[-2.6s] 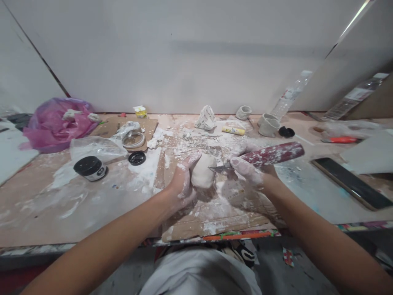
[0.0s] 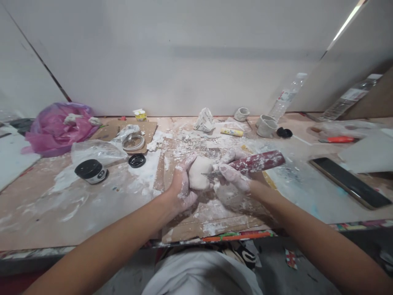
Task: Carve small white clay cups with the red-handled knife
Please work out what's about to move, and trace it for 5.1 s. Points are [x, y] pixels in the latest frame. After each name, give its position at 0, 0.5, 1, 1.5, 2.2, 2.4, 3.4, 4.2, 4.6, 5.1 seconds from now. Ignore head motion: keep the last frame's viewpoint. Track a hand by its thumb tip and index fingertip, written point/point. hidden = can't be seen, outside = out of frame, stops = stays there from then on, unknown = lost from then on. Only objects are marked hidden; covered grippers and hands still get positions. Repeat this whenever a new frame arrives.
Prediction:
red-handled knife: [254, 162] [251, 162] [251, 157] [249, 159] [246, 161] [255, 156] [250, 169] [257, 163] [259, 168] [249, 175]
left hand: [194, 158]/[210, 158] [193, 158]/[207, 158] [193, 156]/[206, 157] [194, 157]/[207, 158] [196, 157]/[211, 160] [197, 158]/[210, 162] [202, 160]/[212, 168] [199, 159]/[212, 161] stops

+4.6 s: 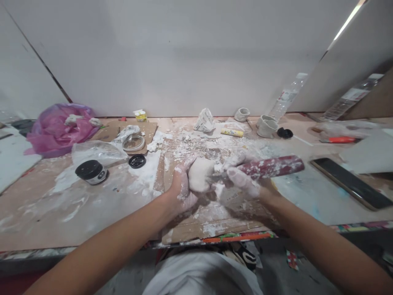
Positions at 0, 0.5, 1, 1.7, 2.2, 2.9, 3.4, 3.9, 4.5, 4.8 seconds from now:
red-handled knife: [259, 169] [249, 176] [248, 171] [259, 161] [256, 163] [251, 166] [251, 167] [249, 176] [256, 165] [255, 166]
left hand: [195, 158]/[212, 159] [197, 160]/[213, 159] [197, 160]/[212, 160] [195, 160]/[210, 162] [193, 156]/[209, 158] [193, 157]/[209, 162] [193, 157]/[210, 166] [193, 159]/[211, 164] [192, 159]/[209, 167] [195, 160]/[207, 163]
right hand: [221, 175]/[223, 172] [217, 183]/[222, 178] [215, 182]/[226, 176] [222, 167]/[230, 167] unknown

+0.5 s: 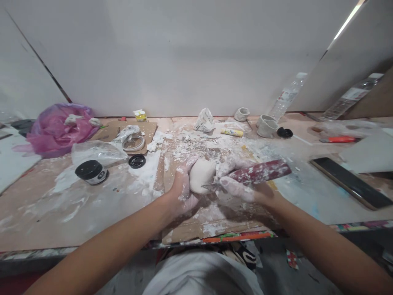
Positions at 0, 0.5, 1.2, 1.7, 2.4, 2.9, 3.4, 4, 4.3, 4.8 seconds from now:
red-handled knife: [249, 175] [248, 171] [259, 160] [255, 163] [250, 166] [250, 167] [248, 176] [255, 165] [255, 166] [257, 160]
left hand: [197, 160]/[213, 159] [196, 159]/[212, 160] [195, 160]/[209, 162] [193, 156]/[209, 157] [193, 157]/[209, 162] [192, 157]/[210, 166] [193, 159]/[211, 164] [192, 159]/[208, 167] [194, 159]/[206, 163] [196, 161]/[210, 165]
right hand: [216, 183]/[222, 178] [215, 182]/[226, 176] [222, 167]/[229, 167] unknown

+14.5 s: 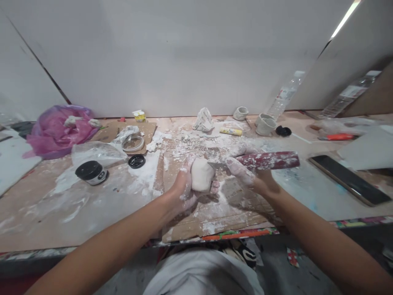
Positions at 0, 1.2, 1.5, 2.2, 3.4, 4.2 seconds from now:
red-handled knife: [255, 162] [250, 165] [245, 171] [243, 166] [235, 161] [240, 166]
right hand: [219, 167]/[228, 170] [218, 175]/[225, 171] [216, 181]/[224, 176] [215, 176]/[219, 174] [211, 169]/[221, 185] [212, 178]/[223, 178]

